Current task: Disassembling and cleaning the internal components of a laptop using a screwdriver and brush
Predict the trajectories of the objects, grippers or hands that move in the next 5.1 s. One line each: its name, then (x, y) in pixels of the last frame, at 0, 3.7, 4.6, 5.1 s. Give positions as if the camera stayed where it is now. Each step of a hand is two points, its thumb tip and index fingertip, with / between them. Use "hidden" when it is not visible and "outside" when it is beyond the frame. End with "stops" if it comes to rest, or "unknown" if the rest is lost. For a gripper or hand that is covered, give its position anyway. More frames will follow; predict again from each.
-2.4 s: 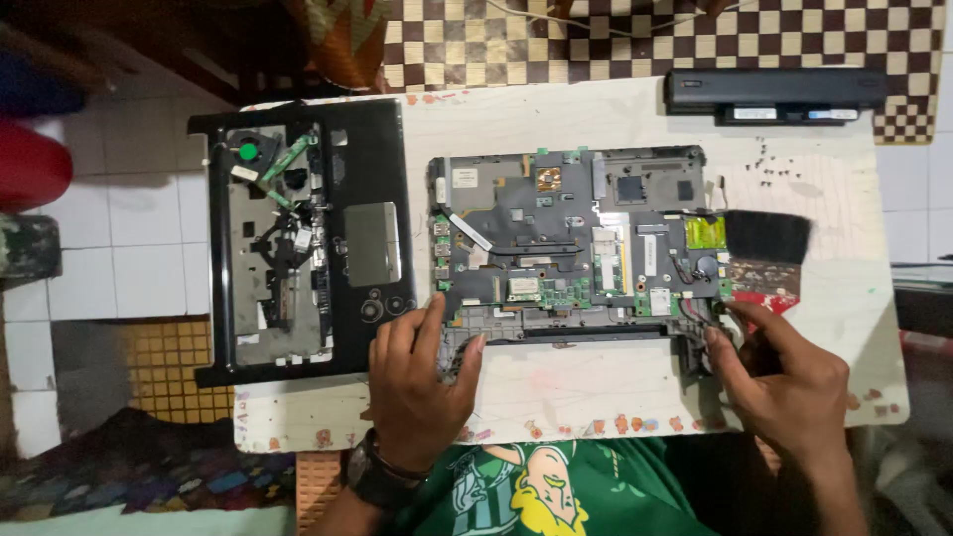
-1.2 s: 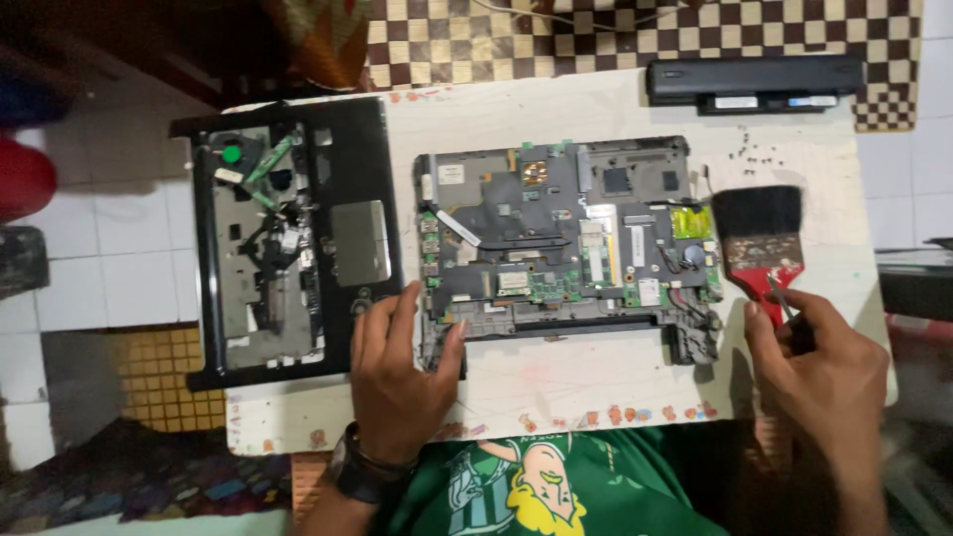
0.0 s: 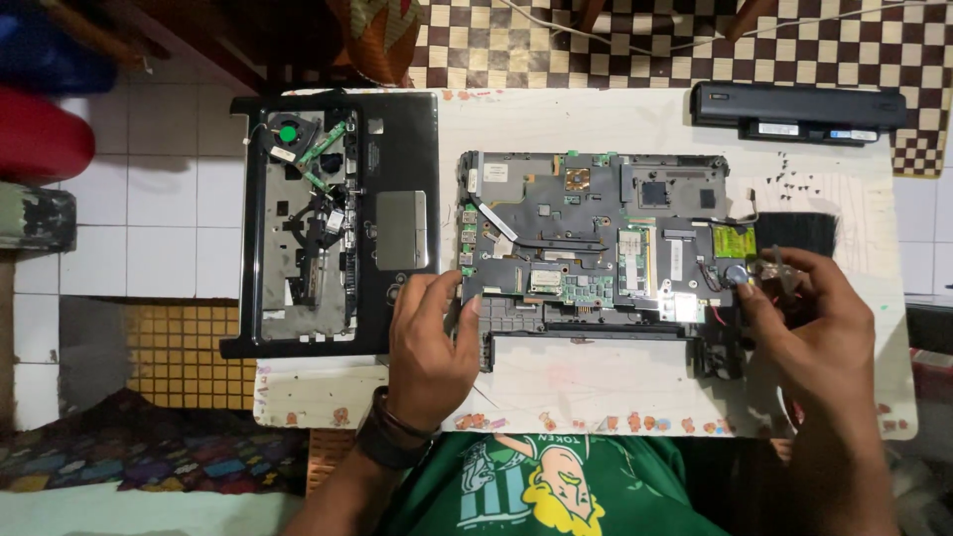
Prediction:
laptop motherboard with black film: (603, 241) (692, 228) (614, 215) (611, 216)
black-handled screwdriver: (785, 280) hidden (824, 162) (806, 162)
left hand: (471, 302)/(459, 275) (572, 211)/(581, 185) (539, 158)/(538, 153) (539, 168)/(532, 166)
right hand: (744, 291)/(766, 255) (949, 225)/outside (756, 178)/(777, 195) (742, 178)/(763, 194)

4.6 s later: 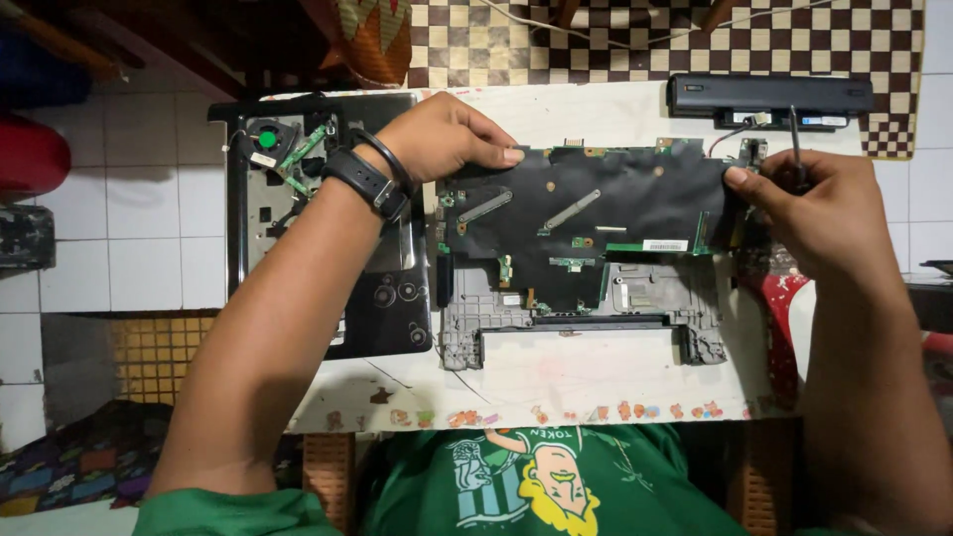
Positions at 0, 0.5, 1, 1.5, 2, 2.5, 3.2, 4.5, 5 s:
laptop motherboard with black film: (596, 211) (593, 212) (582, 213) (577, 212) (577, 213) (577, 214) (581, 229) stops
black-handled screwdriver: (797, 152) (779, 152) (757, 158) (742, 161) (736, 165) (738, 167) (733, 181) (727, 208) (724, 205)
left hand: (519, 159)/(518, 153) (520, 168)/(513, 166) (512, 167)/(471, 168) (512, 165)/(489, 178) (506, 170)/(496, 158) (474, 204)/(448, 165) (475, 220)/(455, 181) (351, 209)/(333, 177) (334, 189)/(337, 179)
right hand: (732, 170)/(753, 186) (719, 170)/(739, 185) (702, 171)/(719, 185) (692, 176)/(710, 191) (689, 178)/(710, 186) (692, 182)/(714, 192) (699, 195)/(722, 201) (698, 218)/(727, 200) (698, 218)/(722, 202)

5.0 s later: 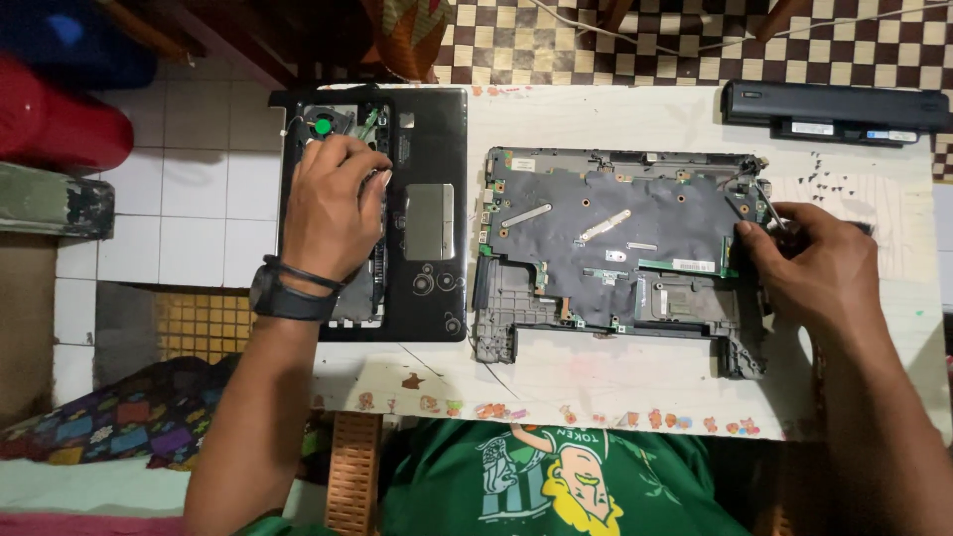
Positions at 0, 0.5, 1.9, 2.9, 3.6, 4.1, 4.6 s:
left hand: (383, 174)/(387, 165) (361, 170)/(373, 164) (376, 195)/(353, 195) (367, 223)/(353, 238) (351, 201)/(356, 177) (357, 200)/(353, 185) (502, 278)/(469, 244)

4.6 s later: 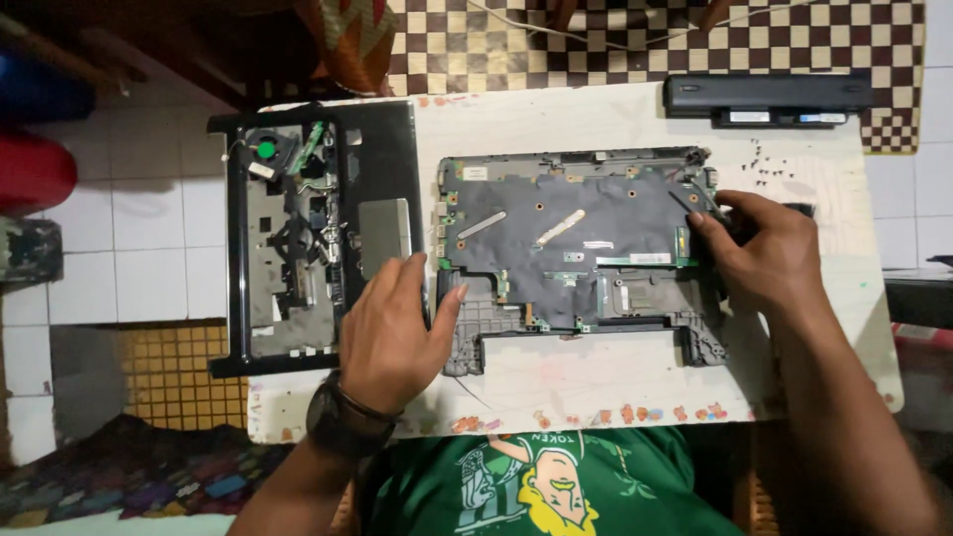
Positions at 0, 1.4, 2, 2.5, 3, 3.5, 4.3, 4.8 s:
black-handled screwdriver: (718, 213) (700, 218) (699, 210) (697, 209) (691, 213) (692, 211) (697, 214) (696, 218)
left hand: (459, 290)/(424, 258) (468, 281)/(443, 260) (466, 275)/(442, 259) (461, 271)/(441, 259) (459, 273)/(439, 266) (457, 270)/(441, 275) (470, 267)/(450, 264) (466, 265)/(445, 272)
right hand: (699, 219)/(719, 198) (702, 205)/(717, 184) (703, 199)/(717, 177) (701, 197)/(716, 176) (702, 202)/(714, 181) stops

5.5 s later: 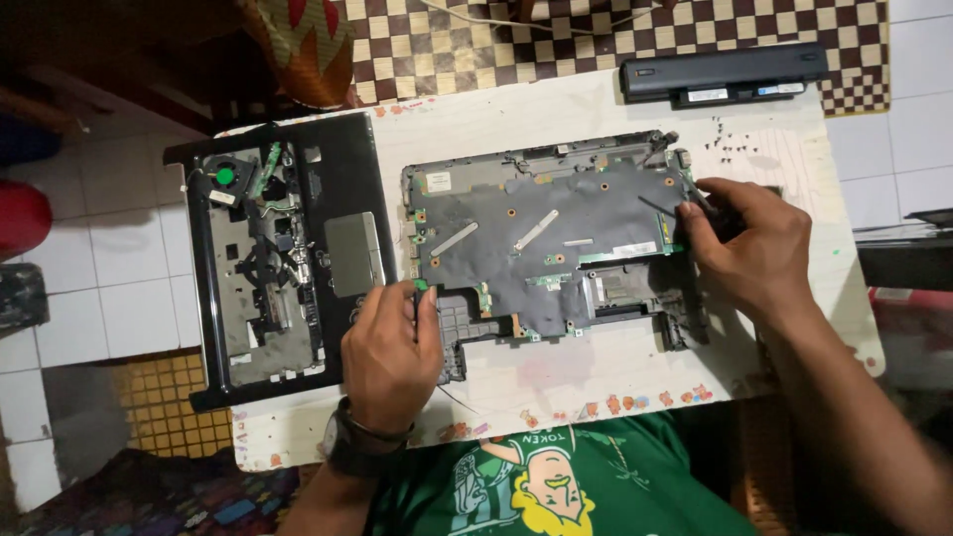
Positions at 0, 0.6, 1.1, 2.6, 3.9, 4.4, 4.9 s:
laptop motherboard with black film: (552, 234) (552, 247) (557, 251) (552, 285) (349, 237) (285, 241) (224, 211)
gray laptop bottom case: (548, 256) (548, 256) (548, 256) (548, 256) (555, 253) (570, 258) (598, 268)
black-handled screwdriver: (681, 217) (678, 235) (684, 236) (790, 178) hidden (580, 113) (698, 202)
left hand: (430, 295)/(419, 291) (436, 308)/(423, 305) (439, 309)/(429, 305) (391, 329)/(388, 363) (131, 365)/(170, 327) (71, 388)/(132, 321) (30, 404)/(57, 336)
right hand: (688, 208)/(698, 184) (684, 228)/(690, 202) (694, 230)/(699, 207) (728, 202)/(738, 183) (561, 109)/(584, 127) (564, 162)/(563, 146) unknown

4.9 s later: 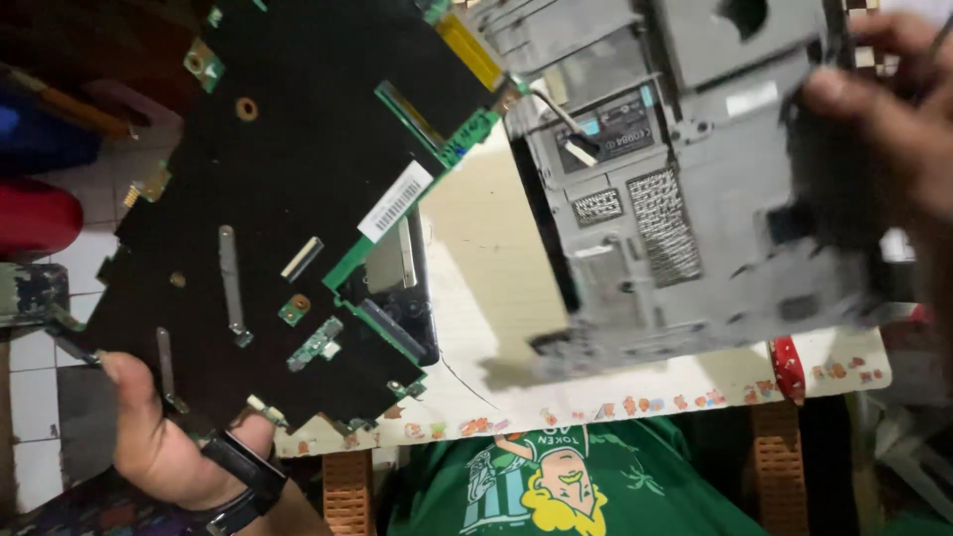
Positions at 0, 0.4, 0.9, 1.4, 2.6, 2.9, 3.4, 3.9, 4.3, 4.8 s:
laptop motherboard with black film: (283, 201) (272, 194) (277, 197) (283, 202) (297, 203) (304, 205) (323, 202) (363, 209) (428, 231) (503, 254)
gray laptop bottom case: (621, 267) (643, 276) (637, 298) (621, 315) (574, 288) (579, 271) (592, 275) stops
black-handled screwdriver: (716, 206) (813, 279) (783, 344) (743, 400) (605, 389) (605, 369) (608, 382) (642, 371) (644, 371) (714, 333)
left hand: (111, 363)/(132, 306) (108, 355)/(133, 280) (109, 356)/(133, 276) (108, 354)/(138, 276) (122, 349)/(162, 267) (125, 348)/(158, 272) (147, 341)/(178, 262) (196, 329)/(232, 255) (266, 302)/(296, 262) (369, 270)/(375, 301)

